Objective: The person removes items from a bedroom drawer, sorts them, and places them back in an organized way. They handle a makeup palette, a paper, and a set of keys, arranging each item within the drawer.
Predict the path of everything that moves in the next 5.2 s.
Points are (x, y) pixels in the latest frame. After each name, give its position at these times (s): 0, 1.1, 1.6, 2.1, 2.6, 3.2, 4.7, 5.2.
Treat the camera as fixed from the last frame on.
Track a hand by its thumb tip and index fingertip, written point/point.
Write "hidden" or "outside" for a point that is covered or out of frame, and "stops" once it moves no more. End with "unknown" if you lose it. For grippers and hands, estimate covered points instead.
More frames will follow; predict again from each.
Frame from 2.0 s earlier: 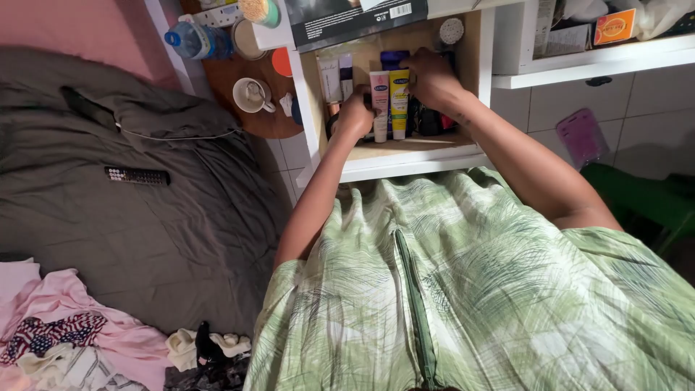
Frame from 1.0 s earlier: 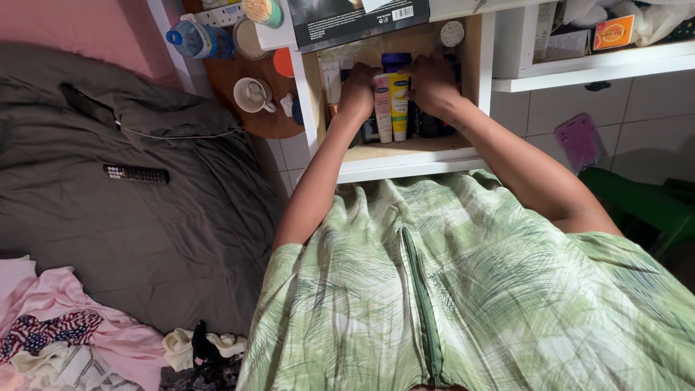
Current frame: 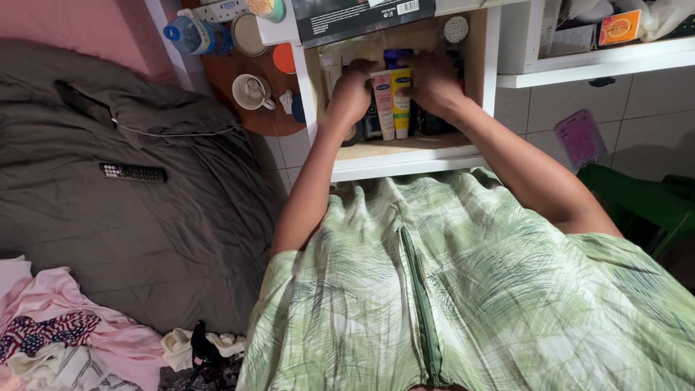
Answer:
orange pen: hidden hidden hidden hidden outside outside (384, 64) (351, 98)
pink Cetaphil tube: (383, 103) (356, 122) stops
yellow Cetaphil tube: (401, 102) (372, 126) stops
left hand: (369, 78)/(378, 63) (295, 120)/(299, 105) (297, 119)/(300, 104) (298, 121)/(300, 108) (309, 104)/(311, 93) (326, 42)/(327, 31) (393, 67)/(397, 39) (392, 77)/(396, 56)
right hand: (396, 94)/(397, 63) (351, 52)/(339, 57) (365, 60)/(361, 74) (361, 66)/(357, 55) (455, 102)/(449, 92) (526, 70)/(521, 59) outside outside

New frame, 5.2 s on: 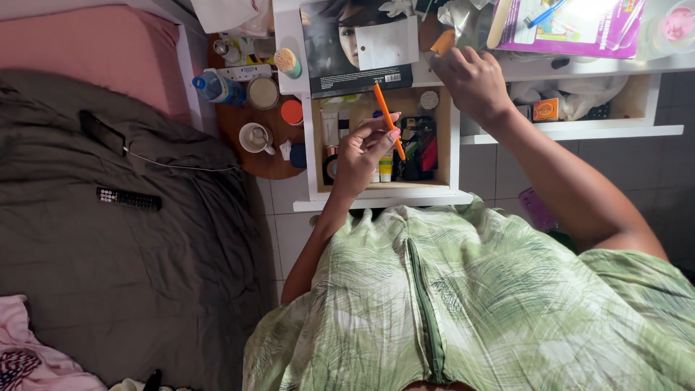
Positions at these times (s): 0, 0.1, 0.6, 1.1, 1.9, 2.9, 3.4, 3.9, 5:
orange pen: (390, 122) (392, 123) (392, 116) (400, 147) (398, 162) (383, 111) (374, 111) (376, 114) (378, 106)
orange pen: (443, 47) (447, 49) (470, 90) (418, 149) (403, 161) (384, 114) (375, 114) (377, 118) (379, 110)
left hand: (395, 134)/(398, 121) (396, 134)/(399, 121) (390, 130)/(389, 107) (396, 154)/(401, 146) (402, 168)/(401, 165) (355, 115)/(353, 108) (346, 117)/(351, 110) (352, 120)/(353, 114) (338, 89)/(340, 83)
right hand: (444, 65)/(436, 58) (443, 64)/(439, 66) (490, 69)/(493, 58) (418, 127)/(415, 126) (401, 142)/(401, 141) (405, 117)/(401, 104) (401, 115)/(390, 109) (395, 118)/(393, 112) (401, 115)/(396, 110)

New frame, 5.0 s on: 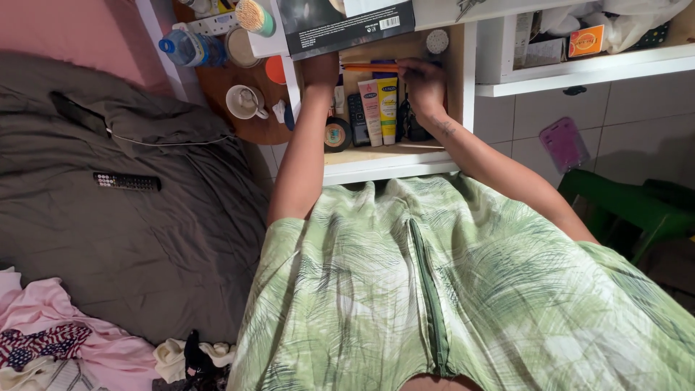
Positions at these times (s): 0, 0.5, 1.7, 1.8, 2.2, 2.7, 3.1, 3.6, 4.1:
orange pen: (371, 65) (371, 58) (374, 57) (375, 55) (374, 56) (376, 80) stops
orange pen: (372, 71) (372, 62) (375, 62) (376, 60) (375, 61) (378, 86) stops
left hand: (325, 42)/(327, 34) (325, 77)/(336, 66) (354, 61)/(361, 54) (357, 56)/(358, 47) (355, 62)/(355, 51) (355, 110)/(352, 124) (345, 89)/(338, 71) (343, 86)/(336, 74) (331, 80)/(331, 81)
right hand: (402, 69)/(396, 64) (392, 63)/(390, 55) (394, 92)/(395, 54) (387, 93)/(396, 56) (382, 90)/(395, 53) (402, 147)/(403, 116) (410, 167)/(407, 146) (409, 178)/(406, 161) (409, 174)/(407, 157)

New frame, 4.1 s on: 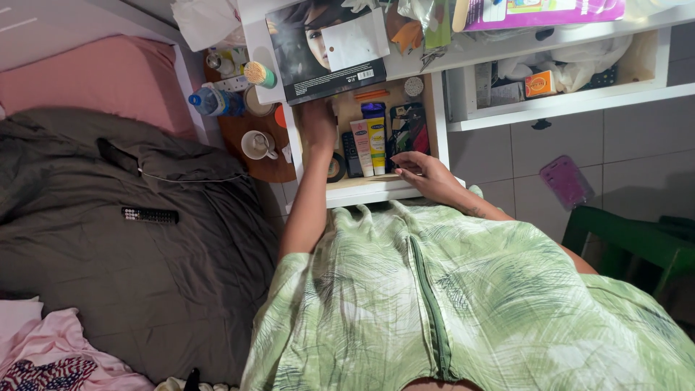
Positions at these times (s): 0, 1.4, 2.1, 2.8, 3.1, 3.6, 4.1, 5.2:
left hand: (329, 98)/(329, 100) (347, 97)/(319, 101) (357, 103)/(343, 97) (356, 116)/(348, 105) (390, 159)/(381, 146) (419, 148)/(415, 134) (447, 86)/(434, 80) (375, 125)/(361, 128)
right hand: (395, 171)/(394, 158) (358, 100)/(362, 86) (357, 92)/(364, 79) (401, 145)/(405, 133) (445, 152)/(443, 142) (505, 139)/(507, 129) (561, 118)/(565, 109) (643, 68)/(641, 67)

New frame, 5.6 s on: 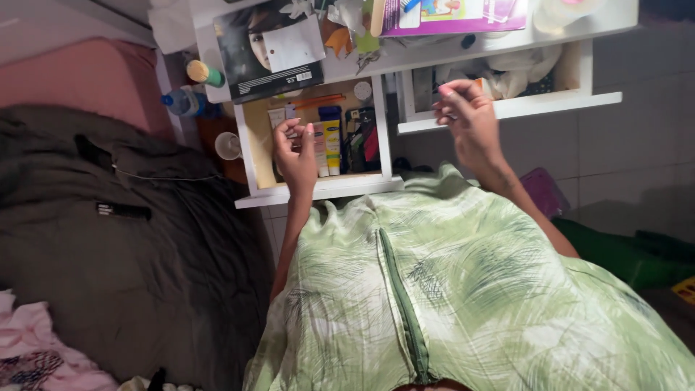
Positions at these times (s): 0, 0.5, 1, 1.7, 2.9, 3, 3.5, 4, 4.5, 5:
black Sacha contour palette box: (267, 51) (267, 51) (284, 46) (261, 71) (348, 123) (325, 119) (247, 145) (234, 155) (262, 146) (349, 136)
white paper card: (294, 45) (294, 45) (294, 45) (335, 25) hidden hidden (367, 124) (360, 83) (350, 25) (353, 24)
left hand: (308, 127)/(297, 123) (271, 89)/(283, 100) (279, 77)/(283, 87) (278, 122)/(261, 116) (284, 130)/(293, 122) (263, 136)/(268, 127) (199, 162)/(209, 154) (189, 169)/(192, 158) (214, 151)/(227, 142) (310, 127)/(311, 115)
right hand: (444, 90)/(446, 88) (436, 112)/(438, 112) (421, 116)/(421, 113) (388, 118)/(386, 116) (358, 153)/(353, 143) (384, 130)/(379, 122) (371, 147)/(362, 127) (369, 127)/(366, 123) (336, 39)/(332, 18) (404, 102)/(390, 123)

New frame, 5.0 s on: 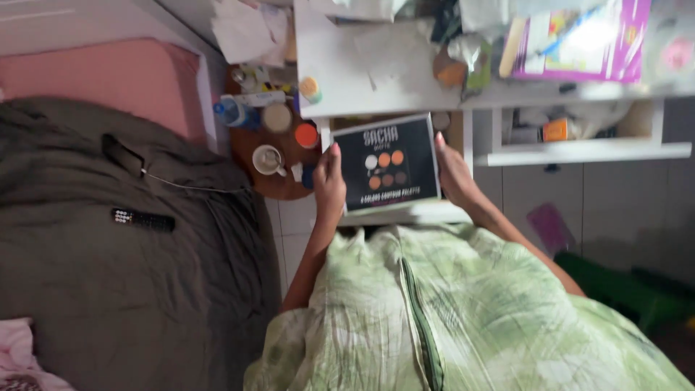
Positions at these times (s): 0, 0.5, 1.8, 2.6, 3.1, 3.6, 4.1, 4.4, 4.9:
black Sacha contour palette box: (386, 163) (417, 153) (456, 171) (447, 134) (366, 115) (352, 117) stops
white wooden drawer: (396, 166) (396, 166) (396, 166) (367, 137) (366, 133) (373, 138) stops
left hand: (342, 150)/(342, 138) (362, 131)/(358, 128) (384, 190)/(375, 168) (355, 183)/(345, 168) (357, 200)/(348, 171) (361, 206)/(351, 177) (359, 210)/(351, 179) stops
right hand: (440, 133)/(422, 151) (448, 138)/(444, 148) (493, 158)/(485, 163) (479, 126)/(469, 124) (393, 102)/(391, 100) (375, 104)/(372, 103) (372, 99)/(372, 104) (372, 96)/(374, 98) (364, 120)/(386, 92)

